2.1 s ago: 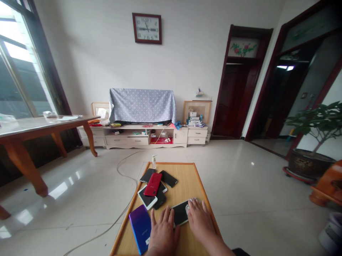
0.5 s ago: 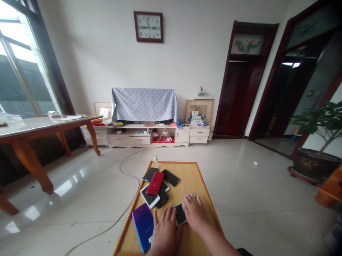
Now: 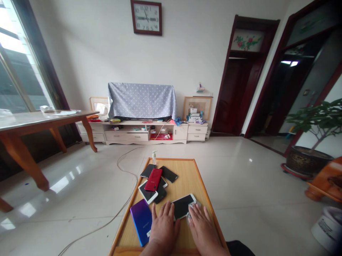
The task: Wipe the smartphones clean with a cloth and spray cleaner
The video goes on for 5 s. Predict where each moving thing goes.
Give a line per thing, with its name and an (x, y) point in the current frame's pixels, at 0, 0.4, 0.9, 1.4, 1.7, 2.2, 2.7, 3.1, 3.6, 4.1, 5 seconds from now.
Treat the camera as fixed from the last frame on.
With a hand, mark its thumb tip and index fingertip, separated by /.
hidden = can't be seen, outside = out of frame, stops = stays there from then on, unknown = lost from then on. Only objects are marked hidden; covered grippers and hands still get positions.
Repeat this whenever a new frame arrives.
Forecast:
white smartphone: (182, 206) (182, 205) (181, 206) (183, 206) (183, 206) (183, 204) (186, 188) (188, 174) (189, 169) stops
small white wiping cloth: (191, 208) (188, 206) (189, 200) (194, 208) (202, 198) (205, 199) (213, 195) (211, 192) (210, 190) (209, 190) (206, 195)
black smartphone: (169, 174) (169, 174) (169, 174) (169, 174) (169, 174) (169, 174) (169, 174) (169, 174) (169, 174) (168, 171) (181, 198)
left hand: (179, 218)/(175, 204) (179, 219)/(176, 205) (180, 218)/(176, 205) (185, 217)/(180, 204) (188, 218)/(183, 205) (189, 221)/(185, 206) (198, 195)/(191, 189) (201, 178)/(194, 174) (204, 172)/(195, 168) (197, 176)/(186, 172) (199, 216)/(191, 202)
right hand: (190, 219)/(188, 206) (187, 218)/(184, 206) (186, 207)/(184, 198) (194, 216)/(189, 207) (203, 203)/(197, 200) (209, 198)/(204, 199) (216, 190)/(211, 191) (213, 188)/(209, 188) (212, 186)/(209, 186) (212, 184)/(208, 186) (209, 190)/(205, 190)

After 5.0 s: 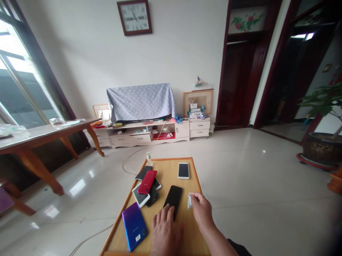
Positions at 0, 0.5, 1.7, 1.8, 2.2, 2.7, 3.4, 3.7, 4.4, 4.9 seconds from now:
small white wiping cloth: (189, 201) (182, 209) (172, 209) (180, 203) (182, 203) (178, 201) (176, 203) (176, 203) (175, 207) (174, 207)
black smartphone: (173, 201) (176, 208) (179, 210) (176, 212) (175, 213) (173, 213) (173, 214) (172, 216) stops
blue-purple smartphone: (135, 225) (135, 225) (135, 225) (135, 225) (135, 225) (135, 225) (135, 225) (135, 225) (128, 223) (124, 220)
left hand: (179, 224)/(174, 208) (169, 230)/(168, 210) (165, 230)/(167, 211) (163, 232)/(167, 210) (164, 231)/(163, 208) (164, 231)/(163, 207) (164, 233)/(164, 210) (160, 232)/(160, 210) (132, 234)/(128, 213) (123, 234)/(127, 211)
right hand: (192, 195)/(190, 194) (184, 202)/(184, 203) (173, 220)/(171, 210) (177, 214)/(176, 205) (177, 212)/(179, 201) (174, 209)/(174, 201) (174, 213)/(174, 203) (174, 212)/(175, 202) (173, 219)/(174, 206) (173, 220)/(174, 207)

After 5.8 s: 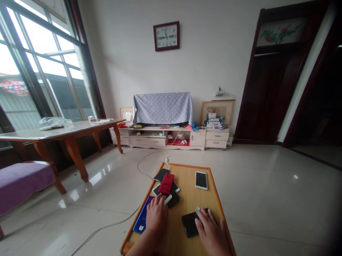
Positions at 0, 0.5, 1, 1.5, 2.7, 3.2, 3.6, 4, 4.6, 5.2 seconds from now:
small white wiping cloth: (198, 210) (198, 209) (198, 208) (198, 209) (199, 218) (188, 233) (199, 233) (199, 236) (200, 239) (186, 246)
black smartphone: (192, 223) (192, 223) (192, 223) (192, 223) (191, 228) (193, 232) (190, 234) (190, 234) (190, 235) (193, 235)
red smartphone: (166, 184) (168, 181) (171, 179) stops
white smartphone: (161, 193) (157, 189) (156, 187) (159, 190) stops
left hand: (165, 207)/(166, 197) (171, 195)/(170, 186) (172, 190)/(172, 182) (181, 205)/(181, 196) (184, 249)/(183, 224) outside/(178, 232) outside/(178, 236) outside/(178, 238) outside/(177, 240) outside/(177, 241)
right hand: (197, 222)/(196, 211) (198, 220)/(195, 211) (198, 221)/(195, 210) (199, 221)/(196, 210) (197, 231)/(198, 217) (186, 248)/(185, 232) (196, 245)/(196, 232) (196, 250)/(195, 236) (197, 252)/(196, 238) outside/(184, 244)

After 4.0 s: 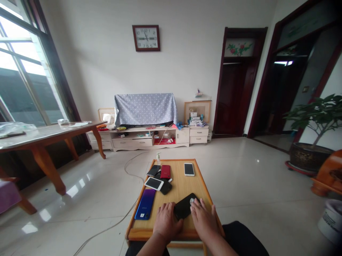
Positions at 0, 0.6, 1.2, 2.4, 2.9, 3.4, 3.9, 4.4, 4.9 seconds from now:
small white wiping cloth: (192, 202) (193, 203) (183, 210) (186, 207) (185, 206) (184, 204) (186, 201) (185, 200) (181, 202)
right hand: (191, 210)/(189, 203) (191, 211)/(190, 205) (184, 216)/(182, 210) (187, 212)/(184, 207) unknown

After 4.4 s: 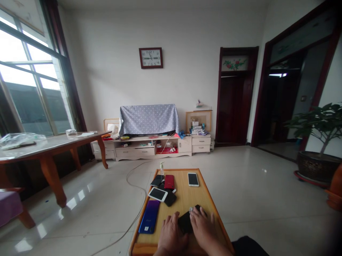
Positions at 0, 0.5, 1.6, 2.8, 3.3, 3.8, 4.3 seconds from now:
small white wiping cloth: (191, 210) (187, 213) (179, 218) (185, 212) (189, 210) (187, 214) (192, 217)
left hand: (184, 237)/(179, 215) (184, 236)/(178, 214) (182, 237)/(178, 216) (183, 240)/(177, 216) (183, 237)/(179, 215) (183, 234)/(180, 217) (187, 234)/(183, 221)
right hand: (191, 218)/(188, 213) (187, 218)/(184, 214) (183, 223)/(176, 221) (187, 218)/(182, 215) (189, 217)/(186, 211) (186, 221)/(185, 215) (193, 225)/(191, 219)

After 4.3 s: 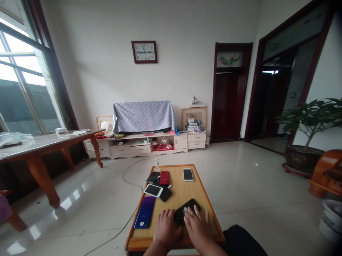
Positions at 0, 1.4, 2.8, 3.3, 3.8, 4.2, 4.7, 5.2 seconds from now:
small white wiping cloth: (185, 210) (194, 212) (192, 211) (189, 210) (193, 210) (184, 213) (185, 215) (184, 209)
right hand: (186, 217)/(184, 212) (195, 222)/(192, 212) (194, 218)/(190, 211) (190, 217)/(187, 212) (192, 217)/(190, 211) (185, 220)/(183, 213) (187, 220)/(184, 213) (184, 213)/(182, 208)

